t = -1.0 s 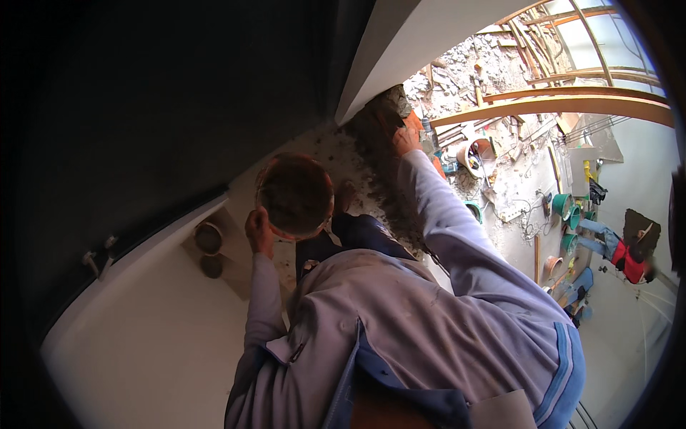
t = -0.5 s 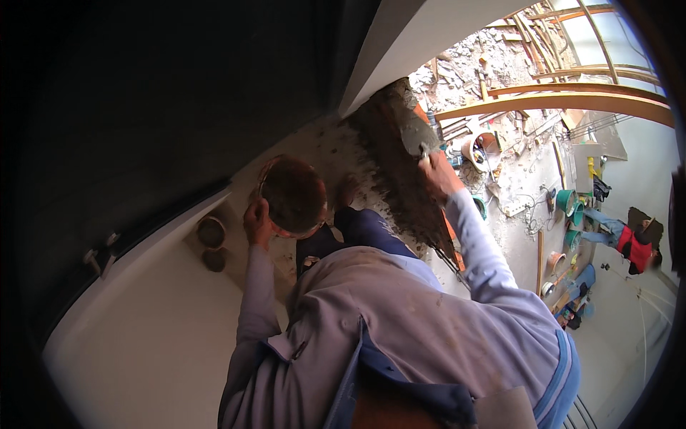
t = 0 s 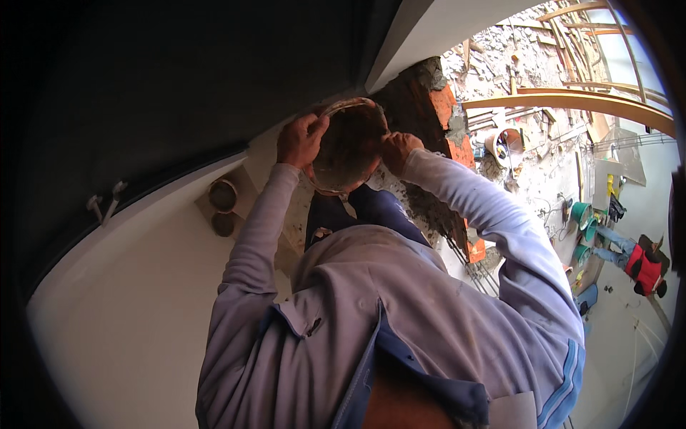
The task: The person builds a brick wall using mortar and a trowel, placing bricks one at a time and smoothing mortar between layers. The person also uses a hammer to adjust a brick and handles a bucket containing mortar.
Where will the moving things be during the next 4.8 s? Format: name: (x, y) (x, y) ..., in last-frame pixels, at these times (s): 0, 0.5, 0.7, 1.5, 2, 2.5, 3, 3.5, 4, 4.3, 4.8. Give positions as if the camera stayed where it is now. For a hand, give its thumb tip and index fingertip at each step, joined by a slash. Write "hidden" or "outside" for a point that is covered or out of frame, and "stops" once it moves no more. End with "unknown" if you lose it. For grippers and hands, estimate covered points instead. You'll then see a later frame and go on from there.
orange mortar bucket: (345, 146) (356, 148) (335, 150) (296, 165) (321, 152) (315, 135) (326, 130) (377, 147) (388, 155) (363, 140) (339, 135)
trowel with wooden handle: (367, 144) (369, 172) (380, 167) (442, 103) (410, 106) (416, 93) (414, 153) (378, 158) (385, 177) (458, 157) (437, 143)
left hand: (327, 119)/(317, 131) (319, 132)/(317, 143) (297, 151)/(302, 161) (255, 170)/(259, 176) (282, 145)/(279, 156) (293, 119)/(286, 125) (310, 108)/(302, 115) (383, 116)/(366, 115) (373, 118)/(360, 125) (340, 116)/(330, 127) (314, 112)/(304, 121)
right hand: (392, 159)/(390, 148) (403, 189)/(394, 179) (418, 179)/(416, 178) (447, 124)/(453, 124) (412, 135)/(418, 128) (401, 116)/(400, 123) (396, 182)/(404, 184) (373, 189)/(374, 191) (393, 213)/(392, 206) (449, 198)/(458, 189) (424, 165)/(423, 171)

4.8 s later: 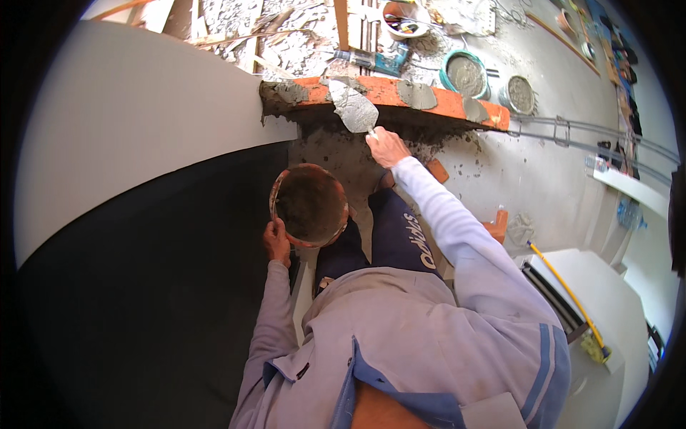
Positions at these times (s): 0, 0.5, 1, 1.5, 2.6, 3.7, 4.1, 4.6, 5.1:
orange mortar bucket: (309, 205) (308, 207) (297, 196) (309, 168) (337, 154) (404, 183) (400, 198) (395, 185) (413, 170)
trowel with wooden handle: (357, 112) (353, 116) (360, 74) (355, 61) (499, 121) (431, 212) (415, 218) (399, 186) (419, 176)
left hand: (277, 219)/(282, 230) (281, 207)/(283, 218) (281, 206)/(282, 215) (288, 209)/(288, 217) (295, 171)/(292, 179) (351, 151)/(348, 156) (344, 158)/(341, 170) (316, 222)/(310, 203) (311, 249)/(307, 223)
right hand: (373, 137)/(381, 138) (366, 141)/(375, 141) (390, 108)/(387, 102) (397, 91)/(392, 80) (469, 153)/(476, 152) (384, 218)/(391, 208) (326, 224)/(335, 203) (377, 189)/(379, 188) (384, 193)/(387, 195)

